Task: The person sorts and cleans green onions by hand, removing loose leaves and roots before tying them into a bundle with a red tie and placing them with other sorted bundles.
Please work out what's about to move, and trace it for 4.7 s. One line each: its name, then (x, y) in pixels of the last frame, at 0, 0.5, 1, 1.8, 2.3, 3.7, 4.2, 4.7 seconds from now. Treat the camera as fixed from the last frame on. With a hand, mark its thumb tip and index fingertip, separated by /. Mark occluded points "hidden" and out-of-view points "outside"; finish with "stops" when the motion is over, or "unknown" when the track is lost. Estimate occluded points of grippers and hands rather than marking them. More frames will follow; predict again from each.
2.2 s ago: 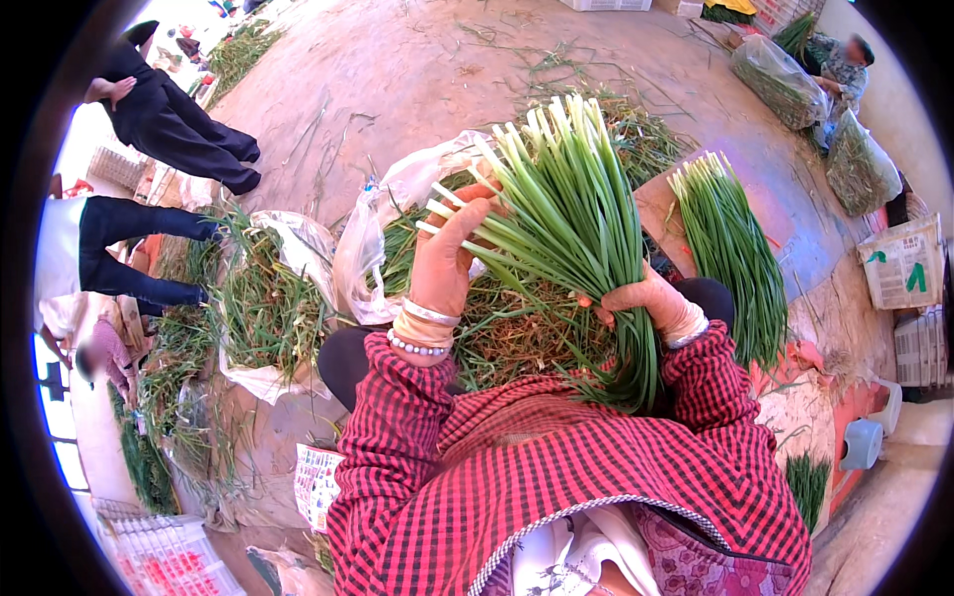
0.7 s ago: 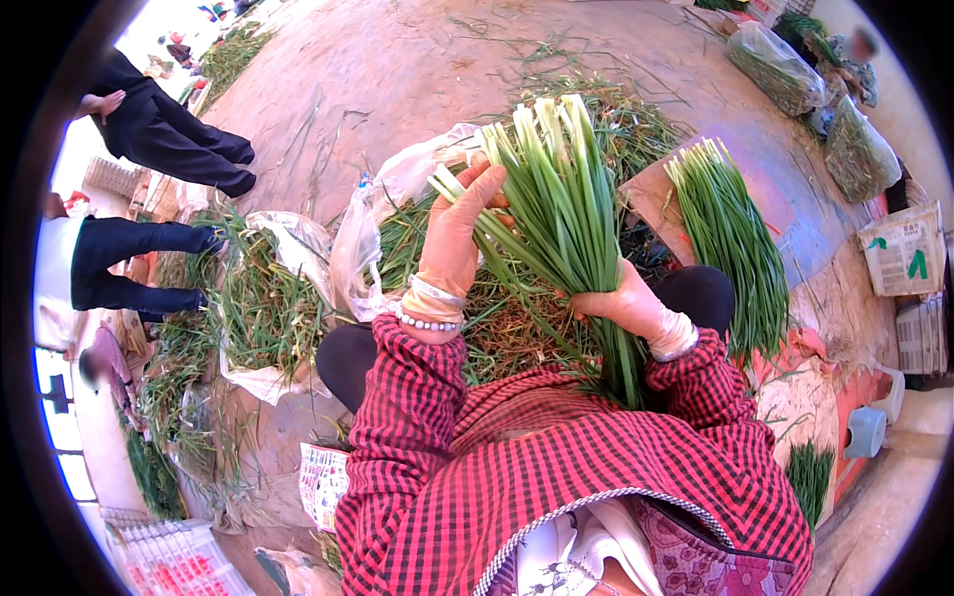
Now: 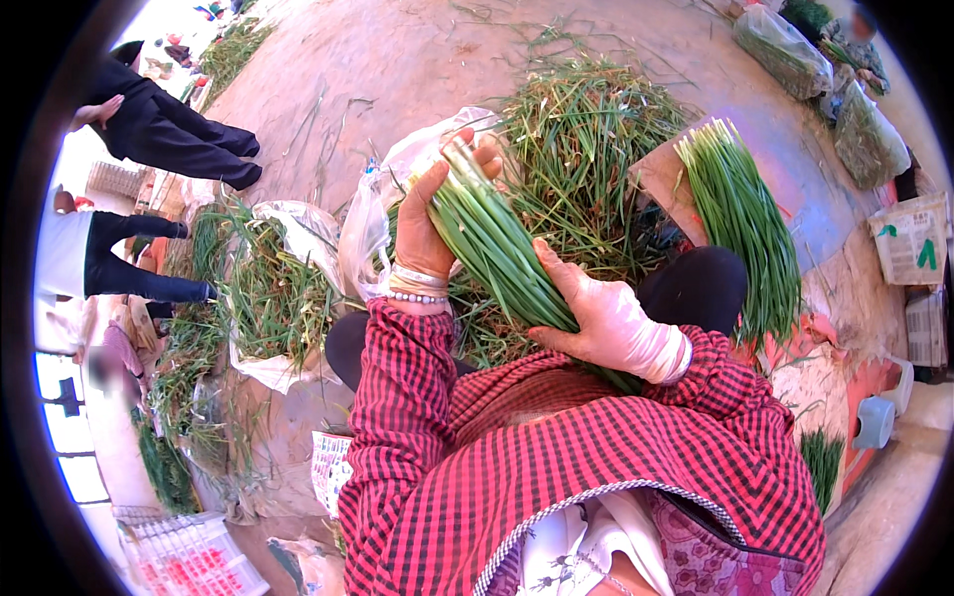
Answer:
bunch of green onions: (510, 261) (536, 281) (534, 280) (536, 284) (426, 245) (417, 276) (422, 262) (448, 264)
left hand: (436, 166)/(469, 139) (444, 170)/(463, 150) (453, 162)/(465, 155) (434, 168)/(448, 149) (262, 199)/(270, 184) (247, 242)/(259, 237) (322, 207)/(332, 196) (311, 211)/(311, 194)
right hand: (540, 342)/(543, 248) (508, 205)/(511, 196) (565, 186)/(564, 142) (536, 241)/(534, 235) (480, 252)/(463, 219) (538, 203)/(537, 157) (443, 267)/(436, 250) (556, 188)/(558, 173)

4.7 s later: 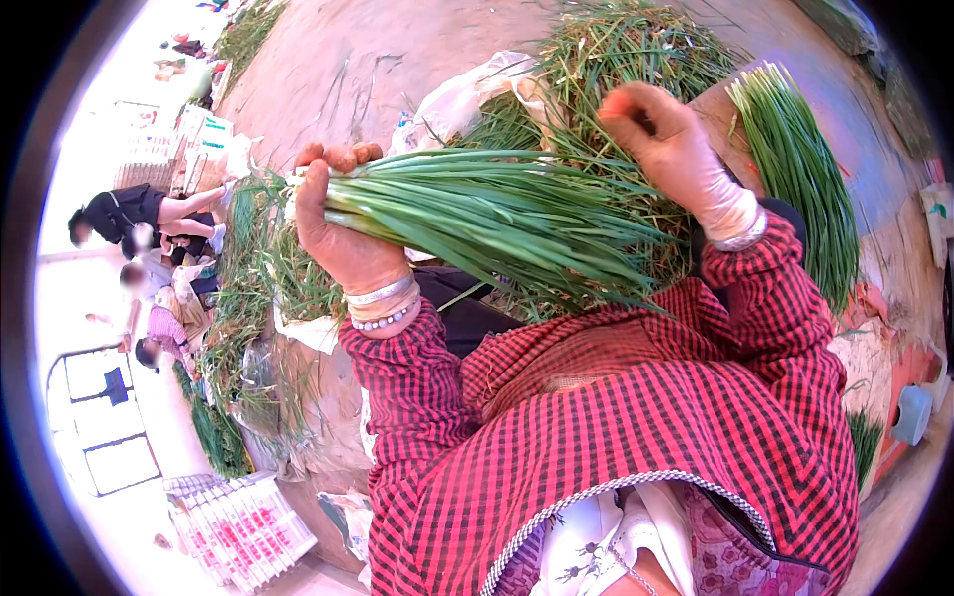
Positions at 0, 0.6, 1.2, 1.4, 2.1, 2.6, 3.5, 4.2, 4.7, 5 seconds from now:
bunch of green onions: (477, 216) (532, 216) (477, 225) (489, 202) (414, 171) (423, 173) (547, 249) hidden (787, 167) (785, 163)
left hand: (319, 171)/(319, 153) (503, 169)/(454, 84) (330, 181)/(353, 168) (324, 215)/(340, 198) (319, 266)/(339, 245) (321, 259)/(338, 237) (437, 127)/(462, 98) (727, 95)/(726, 90) (748, 152)/(734, 137) (756, 150)/(751, 152)
right hand: (599, 129)/(600, 113) (529, 225)/(511, 177) (556, 187)/(545, 150) (596, 132)/(599, 108) (677, 117)/(660, 111) (707, 85)/(675, 71) (517, 216)/(484, 97) unknown

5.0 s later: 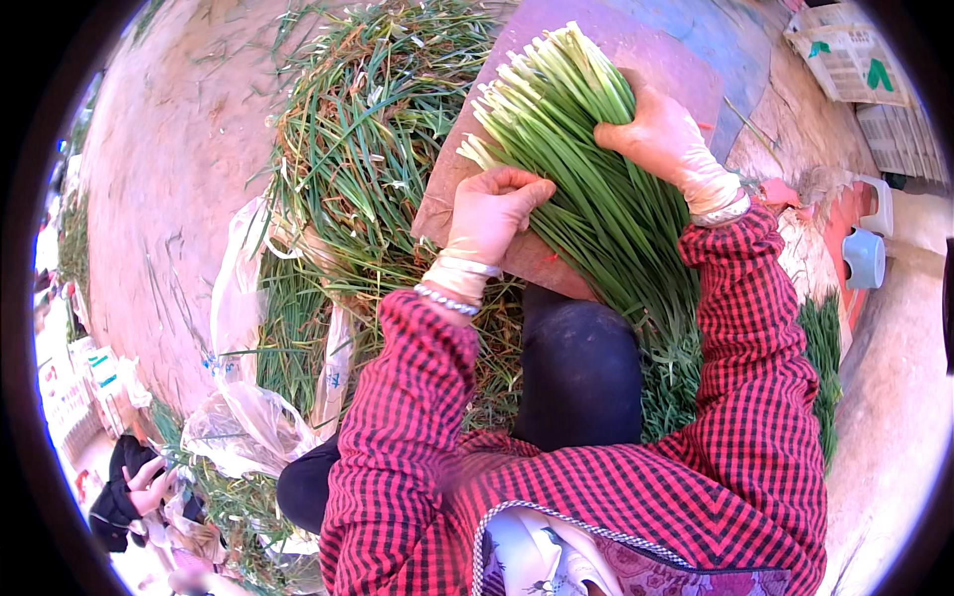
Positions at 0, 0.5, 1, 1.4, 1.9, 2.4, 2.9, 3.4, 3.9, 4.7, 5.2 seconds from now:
red plastic tie: (698, 129) (698, 129) (698, 129) (698, 129) (698, 129) (698, 129) (698, 129) (650, 112) (668, 100) (626, 86) (640, 96)
left hand: (547, 187)/(541, 189) (251, 262)/(274, 246) (488, 239)/(475, 214) (554, 215)/(522, 193) (497, 211)/(491, 190) (508, 278)/(492, 270) (516, 250)/(501, 237) (456, 348)/(437, 335) (531, 278)/(518, 272) (528, 264)/(533, 242) (548, 254)/(557, 240)
right hand: (603, 127)/(613, 75) (601, 129)/(614, 76) (549, 157)/(594, 65) (588, 121)/(599, 77) (566, 153)/(588, 88) (667, 97)/(648, 106) (638, 118)/(662, 128) (647, 133)/(653, 132) (638, 100)/(636, 95) (601, 98)/(594, 90) (613, 101)/(604, 96)

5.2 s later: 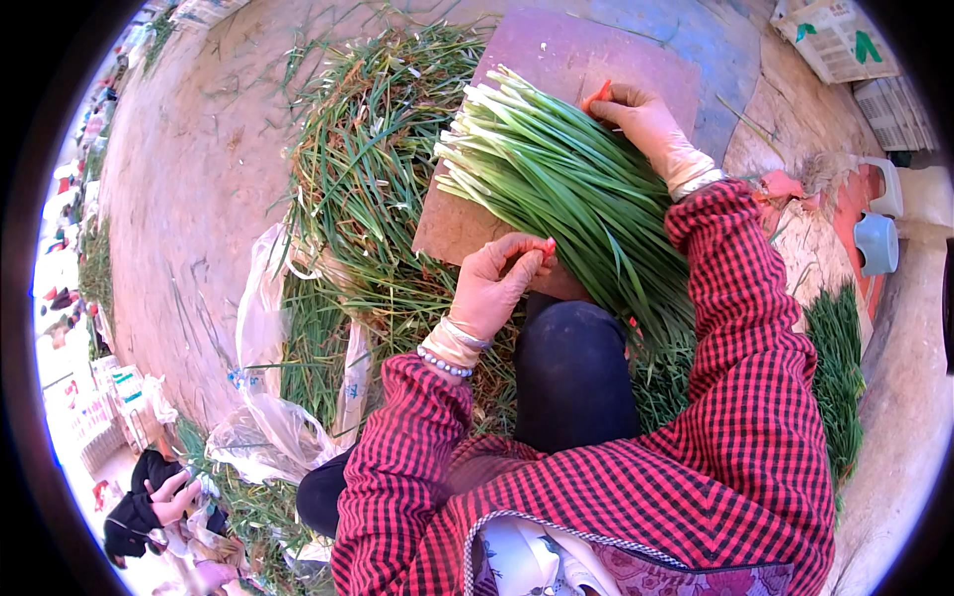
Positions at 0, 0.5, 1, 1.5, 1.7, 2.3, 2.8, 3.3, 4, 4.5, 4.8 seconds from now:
bunch of green onions: (566, 191) (582, 228) (581, 230) (584, 234) (582, 231) (597, 212) (608, 206) (611, 201) (605, 209) (623, 211) (622, 201)
red plastic tie: (599, 97) (553, 284) (565, 259) (566, 241) (557, 229) (629, 271) (604, 221) (609, 225) (605, 221) (609, 236) (610, 238)
left hand: (537, 256)/(546, 243) (540, 249)/(546, 244) (541, 247)/(551, 246) (536, 229)/(542, 236) (536, 227)/(544, 233) (432, 145)/(438, 150) (459, 191)/(455, 180) (529, 264)/(522, 254) (355, 361)/(352, 356) (527, 283)/(505, 179) (569, 263)/(565, 163)
right hand: (591, 107)/(583, 104) (541, 179)/(545, 180) (548, 221)/(536, 205) (552, 213)/(534, 179) (544, 212)/(534, 182) (570, 179)/(578, 173) (597, 201)/(594, 200) (592, 199)/(588, 194) (592, 199)/(590, 194) (600, 234)/(603, 232) (599, 223)/(609, 222)

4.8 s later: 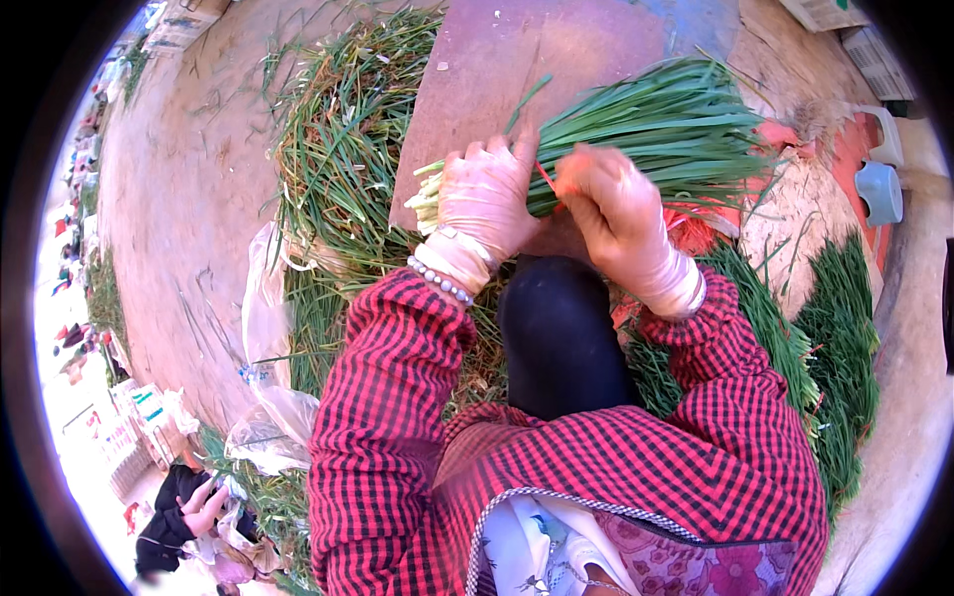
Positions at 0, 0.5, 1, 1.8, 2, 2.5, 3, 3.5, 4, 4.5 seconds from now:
bunch of green onions: (589, 152) (579, 136) (621, 42) (518, 140) (519, 138) (544, 153) (542, 162) (539, 167) (539, 167) (541, 136)
red plastic tie: (549, 179) (535, 146) (493, 140) (489, 179) (478, 172) (504, 194) (500, 209) (504, 213) (504, 213) (492, 184)
left hand: (546, 222)/(529, 122) (530, 207)/(497, 136) (572, 203)/(486, 57) (484, 215)/(440, 169) (502, 222)/(436, 158) (448, 207)/(436, 193) (469, 235)/(452, 206) (485, 220)/(478, 209) (370, 215)/(373, 211) (480, 221)/(426, 134)
right hand: (562, 174)/(571, 172) (557, 229)/(557, 233) (519, 204)/(533, 103) (531, 199)/(521, 181) (522, 178)/(509, 188) (556, 215)/(546, 225) (553, 169)/(550, 154) (565, 162)/(567, 150) (760, 161)/(751, 150) (529, 195)/(518, 166)

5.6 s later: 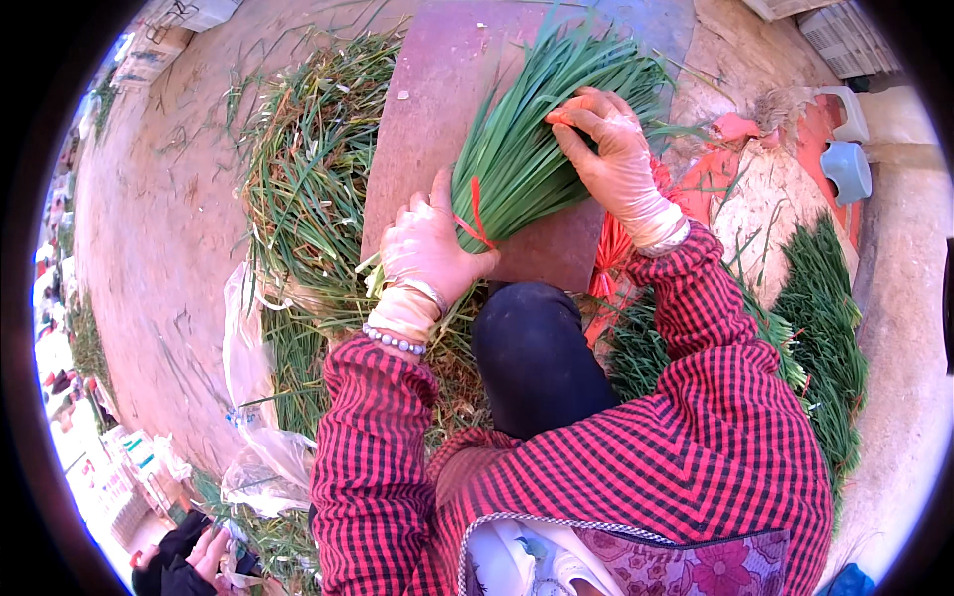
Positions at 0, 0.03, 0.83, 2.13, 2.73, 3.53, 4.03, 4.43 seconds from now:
bunch of green onions: (514, 167) (514, 167) (512, 164) (288, 415) (290, 482) (312, 447) (291, 472) (291, 470)
red plastic tie: (477, 228) (477, 228) (482, 233) (292, 451) (302, 491) (387, 514) (393, 540) (398, 541)
left hand: (486, 258)/(436, 172) (486, 257)/(436, 171) (490, 257)/(437, 171) (288, 442)/(303, 391) (257, 474)/(250, 446) (304, 453)/(289, 421) (319, 464)/(286, 445) (326, 466)/(291, 444)
right hand: (557, 130)/(559, 119) (555, 132)/(558, 119) (532, 163)/(531, 166) (334, 440)/(327, 384) (408, 452)/(425, 427) (316, 413)/(297, 368) (306, 572)/(294, 595) (252, 457)/(220, 433)

